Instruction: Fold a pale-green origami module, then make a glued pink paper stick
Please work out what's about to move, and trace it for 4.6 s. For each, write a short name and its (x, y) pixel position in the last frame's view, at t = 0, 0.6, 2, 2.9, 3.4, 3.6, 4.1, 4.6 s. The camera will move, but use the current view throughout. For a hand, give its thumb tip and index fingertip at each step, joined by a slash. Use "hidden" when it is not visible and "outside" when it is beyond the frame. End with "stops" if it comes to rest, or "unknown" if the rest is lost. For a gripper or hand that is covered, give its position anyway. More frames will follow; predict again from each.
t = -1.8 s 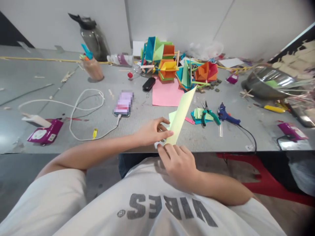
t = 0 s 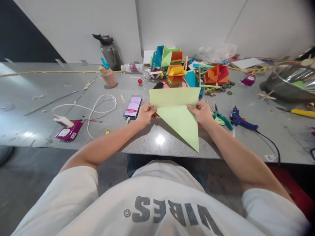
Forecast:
pale-green paper sheet: (178, 115) (180, 120) (176, 130) (176, 134) (183, 116) (183, 116) (170, 127) (156, 148)
left hand: (160, 106)/(158, 108) (153, 110)/(154, 110) (163, 126)/(158, 126) (168, 136)/(167, 132) (160, 106)/(157, 108) (159, 106)/(154, 106) (155, 100)/(150, 102) (164, 120)/(167, 120)
right hand: (186, 106)/(186, 106) (192, 108)/(194, 110) (180, 117)/(182, 108) (178, 116)/(187, 122) (205, 103)/(204, 108) (204, 105)/(204, 109) (179, 123)/(184, 119) (166, 136)/(165, 130)

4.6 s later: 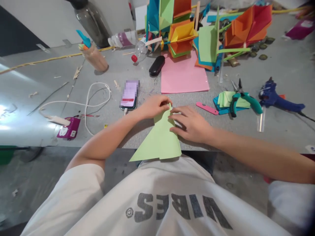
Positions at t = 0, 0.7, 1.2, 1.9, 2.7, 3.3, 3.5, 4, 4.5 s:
pale-green paper sheet: (160, 141) (158, 140) (159, 142) (160, 142) (158, 141) (157, 134) (157, 135) (156, 135) (161, 133)
left hand: (168, 108)/(171, 107) (169, 114)/(171, 110) (171, 117)/(171, 112) (172, 122)/(172, 111) (170, 118)/(173, 109) (171, 117)/(174, 109) (169, 123)/(177, 110) (169, 123)/(177, 109) (171, 126)/(176, 114)
right hand: (170, 128)/(168, 121) (168, 138)/(166, 127) (177, 115)/(171, 110) (181, 117)/(172, 118) (183, 128)/(174, 132) (186, 124)/(173, 126) (181, 132)/(174, 135) (186, 146)/(182, 155) (202, 105)/(205, 105)

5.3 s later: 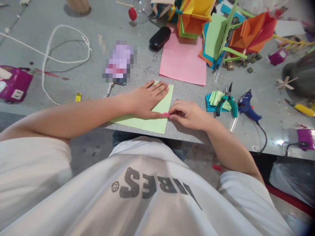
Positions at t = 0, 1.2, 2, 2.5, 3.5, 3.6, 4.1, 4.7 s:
small pink paper cutter: (168, 115) (173, 96) (167, 138) (169, 118) (180, 86) (179, 89) (177, 94) (173, 102)
left hand: (164, 116)/(169, 90) (161, 109)/(168, 89) (159, 110)/(169, 87) (161, 110)/(169, 87) (162, 113)/(170, 93) (162, 114)/(170, 93) (160, 114)/(170, 92) (161, 110)/(169, 89)
right hand: (170, 116)/(170, 118) (174, 97)/(172, 99) (169, 136)/(171, 143) (168, 121)/(172, 124) (177, 86)/(180, 90) (176, 89)/(179, 92) (175, 93)/(177, 95) (171, 101)/(171, 105)

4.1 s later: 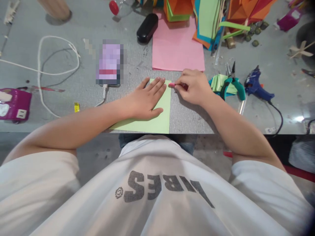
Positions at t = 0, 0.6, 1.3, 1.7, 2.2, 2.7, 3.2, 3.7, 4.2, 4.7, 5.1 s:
pale-green paper sheet: (154, 121) (154, 118) (153, 117) (157, 109) (155, 109) (152, 110) (155, 115) (165, 112) (185, 99) (171, 113) (167, 116)
small pink paper cutter: (174, 85) (171, 96) (174, 135) (186, 87) (196, 97) (210, 111) stops
left hand: (160, 109)/(168, 85) (160, 106)/(166, 81) (159, 107)/(166, 81) (166, 109)/(157, 98) (155, 89)/(159, 71) (152, 82)/(152, 54) (163, 102)/(170, 92) (154, 105)/(161, 88) (146, 48)/(143, 39) (157, 106)/(166, 96) (162, 113)/(166, 102)
right hand: (172, 84)/(175, 87) (170, 94)/(170, 98) (173, 128)/(177, 134) (181, 91)/(184, 83) (169, 116)/(167, 108) (168, 116)/(166, 111) (169, 112)/(161, 111) (194, 85)/(193, 85) (194, 75)/(193, 75) (185, 94)/(182, 73) (179, 90)/(176, 92)

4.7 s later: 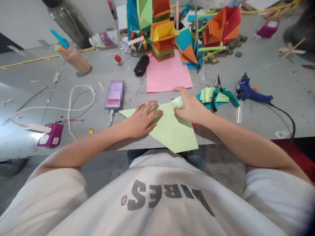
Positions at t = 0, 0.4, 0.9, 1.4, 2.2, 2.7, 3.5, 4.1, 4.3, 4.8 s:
pale-green paper sheet: (168, 128) (165, 131) (165, 131) (166, 128) (165, 121) (163, 116) (144, 110) stops
pale-green paper offcut strip: hidden hidden hidden hidden hidden hidden (174, 110) (174, 110) (175, 110) (173, 91)
left hand: (154, 123)/(161, 113) (160, 128)/(163, 118) (160, 127)/(165, 108) (160, 125)/(164, 107) (161, 127)/(163, 111) (161, 127)/(163, 119) (161, 126)/(164, 123) (160, 129)/(171, 132) (163, 141)/(172, 134) (164, 140)/(172, 134)
right hand: (177, 110)/(173, 93) (172, 106)/(171, 108) (170, 105)/(172, 107) (175, 104)/(174, 101) (176, 107)/(172, 102) (174, 110)/(174, 104) (175, 115)/(176, 106) (181, 122)/(178, 110) (184, 123)/(179, 112) (184, 106)/(175, 99)

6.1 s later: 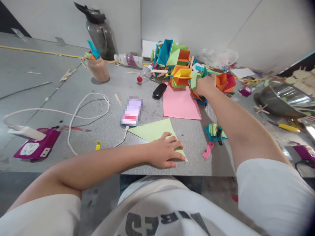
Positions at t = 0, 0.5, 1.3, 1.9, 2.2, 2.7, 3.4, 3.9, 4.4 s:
pale-green paper sheet: (157, 130) (159, 133) (169, 146) (176, 134) (179, 134) (178, 133) (180, 131) (182, 121) (176, 116)
left hand: (176, 165)/(184, 160) (177, 165)/(182, 160) (154, 141)/(160, 128) (164, 128)/(160, 112) (165, 138)/(164, 119) (167, 133)/(158, 121) (166, 134)/(162, 131) (164, 126)/(159, 124) (159, 116)/(152, 113)
right hand: (196, 89)/(199, 88) (201, 93)/(197, 95) (173, 140)/(173, 123) (184, 125)/(181, 121) (191, 118)/(182, 127) (189, 127)/(182, 131) (181, 131)/(194, 134) (207, 109)/(201, 113) (193, 126)/(186, 119)

